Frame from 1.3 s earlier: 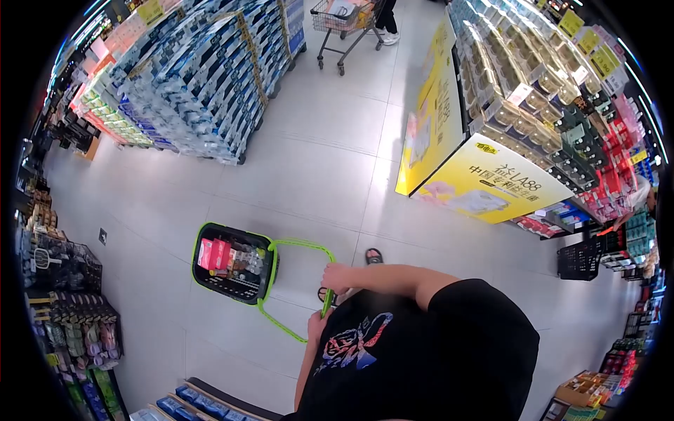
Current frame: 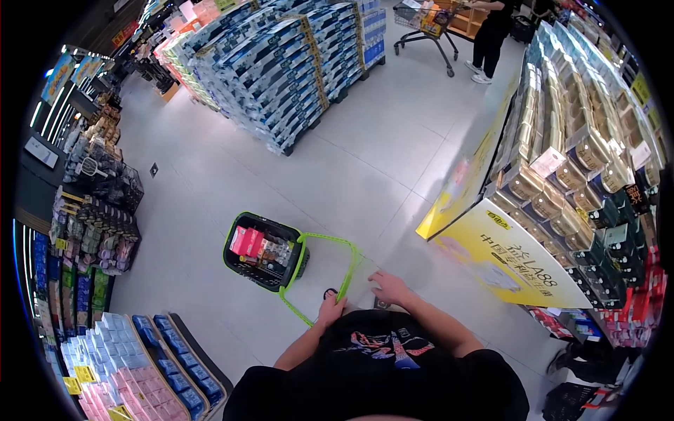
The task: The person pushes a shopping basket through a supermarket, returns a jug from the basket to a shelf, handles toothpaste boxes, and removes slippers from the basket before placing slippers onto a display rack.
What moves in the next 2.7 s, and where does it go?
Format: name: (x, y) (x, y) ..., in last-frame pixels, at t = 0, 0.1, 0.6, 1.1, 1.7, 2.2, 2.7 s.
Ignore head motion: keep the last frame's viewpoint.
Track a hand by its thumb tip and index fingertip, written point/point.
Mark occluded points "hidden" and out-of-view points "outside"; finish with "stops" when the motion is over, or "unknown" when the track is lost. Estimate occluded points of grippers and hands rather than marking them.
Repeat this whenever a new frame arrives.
black wheeled shopping basket with green handle: (264, 253) (265, 250) (268, 216) (275, 174) (302, 139) (338, 107) (370, 75)
left hand: (345, 299)/(341, 301) (345, 290)/(341, 293) (355, 227)/(352, 235) (341, 159)/(335, 163) (347, 117)/(348, 122) (390, 85)/(393, 91) (406, 62)/(409, 67)
right hand: (373, 291)/(371, 281) (378, 287)/(377, 277) (382, 246)/(380, 239) (412, 171)/(415, 171) (445, 117)/(445, 120) (420, 69)/(419, 70) (436, 58)/(436, 60)

